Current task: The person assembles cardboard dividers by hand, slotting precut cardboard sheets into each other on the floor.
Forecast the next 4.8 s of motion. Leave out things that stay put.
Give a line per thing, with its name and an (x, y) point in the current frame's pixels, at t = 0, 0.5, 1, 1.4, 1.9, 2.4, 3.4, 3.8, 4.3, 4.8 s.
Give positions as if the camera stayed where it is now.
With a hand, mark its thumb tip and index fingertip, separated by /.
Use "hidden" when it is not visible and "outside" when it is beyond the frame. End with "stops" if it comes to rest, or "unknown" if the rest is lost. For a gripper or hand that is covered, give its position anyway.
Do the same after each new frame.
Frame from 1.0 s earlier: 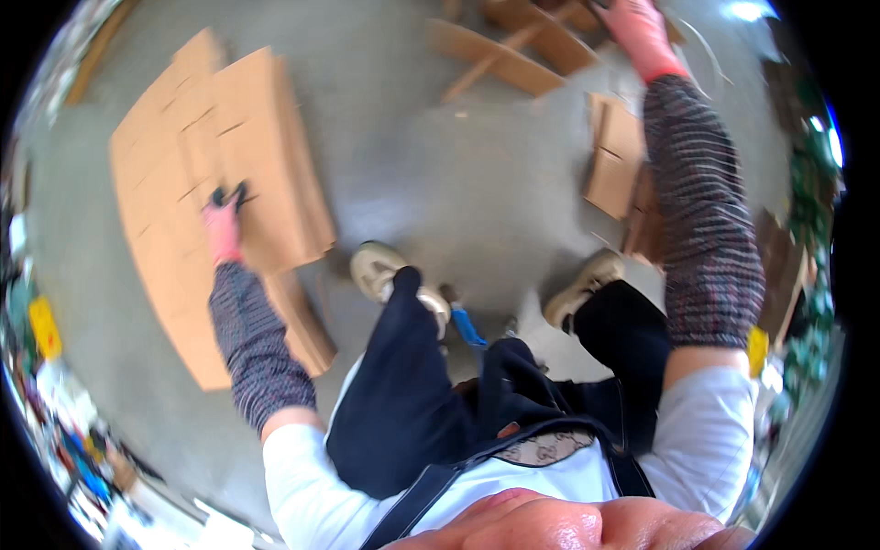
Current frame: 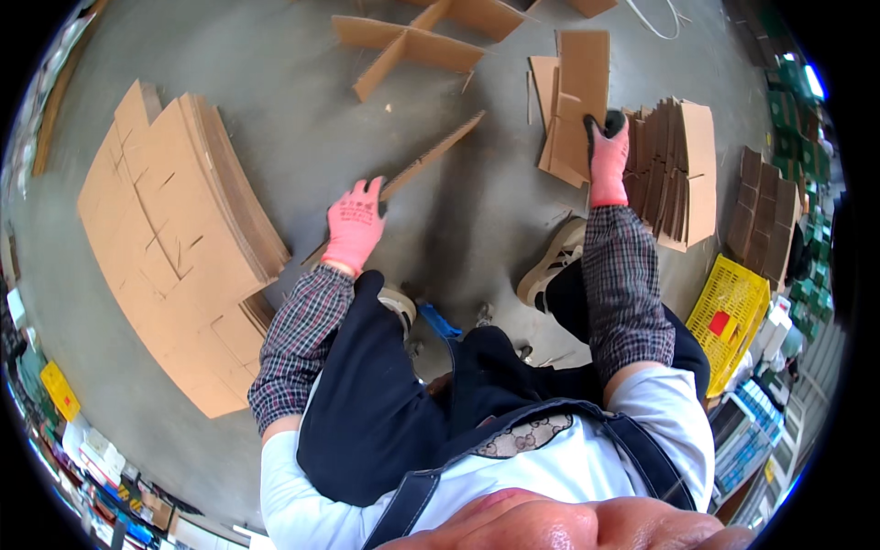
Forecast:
long slotted cardboard sheet: (395, 186) (401, 189) (411, 192) (419, 178) (418, 176) (424, 174) hidden hidden hidden hidden
short slotted cardboard sheet: (582, 99) (415, 148) (425, 164) (443, 159) (447, 136) (449, 141) hidden hidden hidden hidden
short slotted cardboard sheet: hidden (578, 130) (578, 130) (571, 124) (466, 169) (390, 187) hidden hidden hidden hidden
long slotted cardboard sheet: (197, 203) (197, 203) (197, 203) (197, 203) (197, 203) (197, 203) (197, 203) (197, 211) (376, 175) (407, 173)
short slotted cardboard sheet: hidden hidden hidden hidden (574, 135) (574, 135) (574, 135) (582, 130) (474, 77) (394, 157)
left hand: (379, 209)/(377, 179) (395, 203)/(401, 183) (396, 215)/(397, 188) (367, 242)/(360, 214) (389, 225)/(389, 198) (391, 226)/(395, 199) (245, 240)/(214, 223) (185, 225)/(173, 235) (367, 198)/(361, 165) (398, 198)/(408, 173)
right hand: (581, 120)/(597, 112) (456, 195)/(451, 163) (449, 197)/(442, 165) (569, 136)/(604, 144) (478, 196)/(469, 161) (435, 213)/(420, 181) (580, 121)/(599, 124) (583, 143)/(615, 134) (533, 125)/(551, 96) (454, 184)/(433, 154)

